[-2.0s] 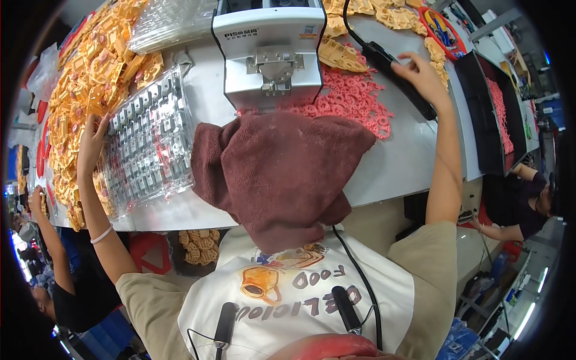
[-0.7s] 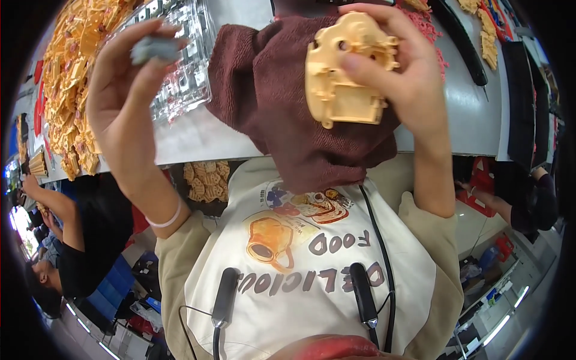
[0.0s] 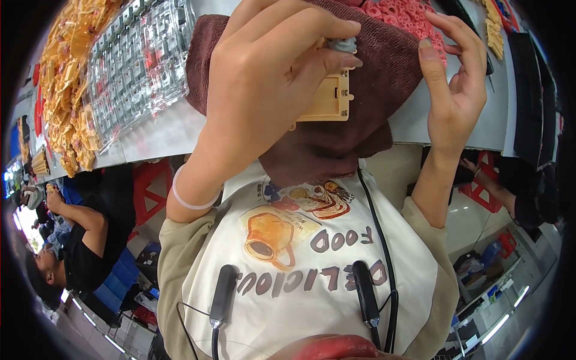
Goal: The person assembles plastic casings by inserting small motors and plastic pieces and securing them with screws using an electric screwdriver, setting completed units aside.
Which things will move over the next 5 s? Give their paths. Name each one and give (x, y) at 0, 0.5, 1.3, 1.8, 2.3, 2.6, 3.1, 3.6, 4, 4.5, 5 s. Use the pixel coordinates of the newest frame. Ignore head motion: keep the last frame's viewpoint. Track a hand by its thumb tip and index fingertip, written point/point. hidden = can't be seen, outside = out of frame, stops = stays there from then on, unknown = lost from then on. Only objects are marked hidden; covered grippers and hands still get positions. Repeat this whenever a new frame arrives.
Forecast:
yellow plastic casing: (322, 85) (326, 77) (308, 75) (317, 76) (319, 78) (322, 79) (323, 78) (315, 78) (332, 101) hidden hidden
small grey motor: (343, 44) (339, 53) (329, 47) (336, 46) (337, 46) (341, 49) (348, 46) (339, 45) (341, 48) (335, 48) hidden
pink plastic motor bracket: hidden hidden (349, 46) (345, 57) (336, 32) (334, 44) (346, 45) (347, 45) (345, 49) (337, 50) hidden
black electric screwdriver: (472, 31) (472, 31) (472, 31) (472, 31) (472, 31) (472, 31) (472, 31) (472, 31) (459, 17) (455, 3) hidden
left hand: (332, 60)/(345, 29) (327, 96)/(341, 39) (345, 110)/(353, 44) (341, 95)/(343, 37) (335, 88)/(335, 38) (332, 85)/(333, 39) (325, 87)/(329, 48) (318, 88)/(324, 51) (333, 71)/(348, 38) (333, 56)/(338, 40) (341, 61)/(349, 43)
right hand: (423, 45)/(433, 18) (426, 20)/(426, 11) (348, 43)/(335, 18) (360, 41)/(349, 28) (357, 54)/(339, 40) (352, 56)/(343, 30) (357, 54)/(348, 26) (360, 60)/(360, 34) (454, 16)/(466, 3) (446, 9)/(465, 1) unknown

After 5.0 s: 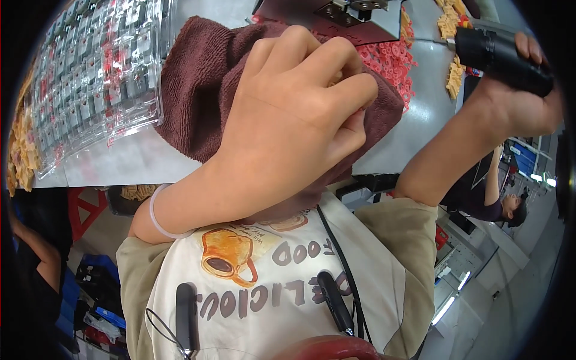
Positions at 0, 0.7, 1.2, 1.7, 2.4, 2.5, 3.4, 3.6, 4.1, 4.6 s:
yellow plastic casing: hidden hidden hidden hidden hidden hidden hidden hidden (242, 67) (265, 84)
pink plastic motor bracket: hidden hidden hidden hidden hidden hidden (360, 108) (349, 93) hidden hidden
black electric screwdriver: (502, 59) (477, 18) (465, 14) (468, 0) (447, 21) (476, 38) (478, 128) (479, 129) (480, 145) (488, 168)
left hand: (335, 110)/(353, 101) (343, 115)/(355, 104) (341, 115)/(353, 104) (344, 115)/(355, 106) (345, 112)/(358, 102) (345, 113)/(360, 105) (308, 138)/(323, 126) (307, 138)/(321, 126) (297, 132)/(311, 119) (341, 93)/(343, 79)

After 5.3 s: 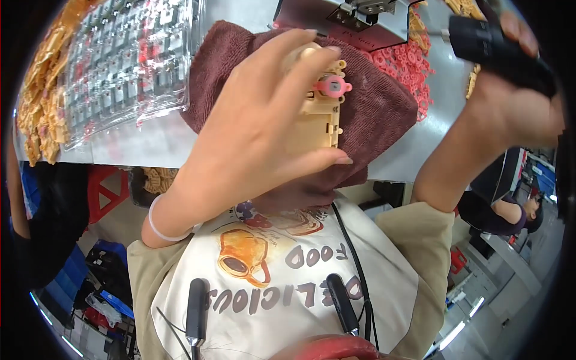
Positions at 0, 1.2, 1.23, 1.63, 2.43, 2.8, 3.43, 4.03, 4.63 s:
yellow plastic casing: (315, 112) (332, 123) (331, 125) (333, 112) (338, 107) (341, 109) (336, 109) (334, 119) (333, 124)
small grey motor: (334, 86) (348, 98) (347, 100) (354, 91) (358, 91) (360, 93) (354, 92) stops
pink plastic motor bracket: (333, 86) (346, 98) (346, 100) (350, 91) (354, 89) (356, 91) (349, 91) stops
black electric screwdriver: (500, 54) (444, 16) (440, 19) (485, 92) (427, 104) (472, 121) (413, 111) (495, 34) (459, 3)
left hand: (324, 136)/(328, 54) (331, 111)/(349, 86) (330, 111)/(350, 88) (320, 121)/(338, 103) (325, 128)/(340, 111) (321, 130)/(335, 112) (319, 129)/(331, 111) (336, 114)/(350, 94) (331, 102)/(347, 85)

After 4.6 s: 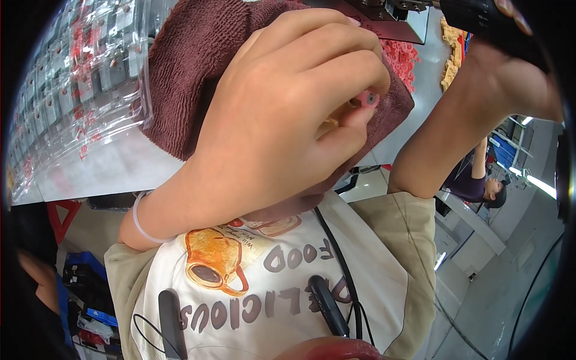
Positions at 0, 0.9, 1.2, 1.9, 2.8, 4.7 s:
yellow plastic casing: (331, 121) (347, 116) (341, 116) (359, 106) (354, 108) hidden
small grey motor: (370, 99) (383, 108) (377, 108) (388, 102) (375, 99) hidden
pink plastic motor bracket: (367, 99) (377, 105) (370, 105) (382, 98) (371, 97) hidden
black electric screwdriver: (491, 22) (528, 123) (504, 111) (509, 104) (483, 128) (461, 155)
left hand: (340, 102)/(369, 88) (352, 120)/(377, 94) (356, 134)/(379, 106) (368, 125)/(387, 91) (373, 135)/(387, 97) unknown

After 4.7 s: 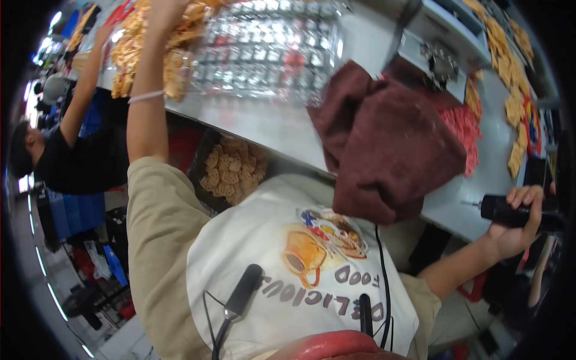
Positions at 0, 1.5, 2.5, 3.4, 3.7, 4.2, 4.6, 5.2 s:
black electric screwdriver: (513, 212) (453, 188) (470, 198) (497, 142) (495, 151) stops
maroon towel: (387, 144) (382, 137) (380, 140) (381, 149) (381, 153) (380, 149) (382, 154) (369, 143)
yellow plastic casing: hidden hidden hidden hidden hidden hidden (524, 59) (408, 129)
left hand: outside (371, 174)/(375, 160) (366, 173)/(369, 166) (312, 171)/(305, 150) (314, 174)/(303, 155) (320, 164)/(309, 154) (326, 163)/(309, 154) (338, 189)/(340, 166)
right hand: (537, 199)/(531, 198) (511, 201)/(505, 186) (513, 195)/(519, 169) (489, 152)/(504, 141) (513, 68)/(515, 67) (471, 24)/(469, 9) (518, 64)/(525, 52) (399, 160)/(395, 124)

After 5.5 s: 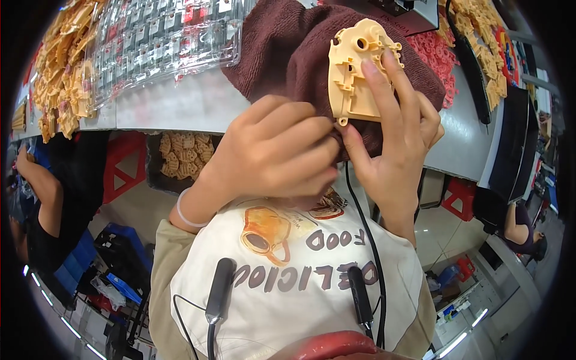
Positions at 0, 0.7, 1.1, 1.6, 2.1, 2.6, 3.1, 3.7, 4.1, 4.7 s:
maroon towel: (315, 72) (331, 85) stops
left hand: (328, 165)/(329, 133) outside outside outside outside outside outside (136, 3)/outside (137, 12)/outside outside
right hand: (354, 128)/(358, 75) (354, 119)/(362, 68) (389, 116)/(436, 86) (413, 104)/(429, 79) (431, 111)/(445, 93) (435, 108)/(442, 90) (437, 109)/(441, 93) (439, 111)/(443, 95) unknown

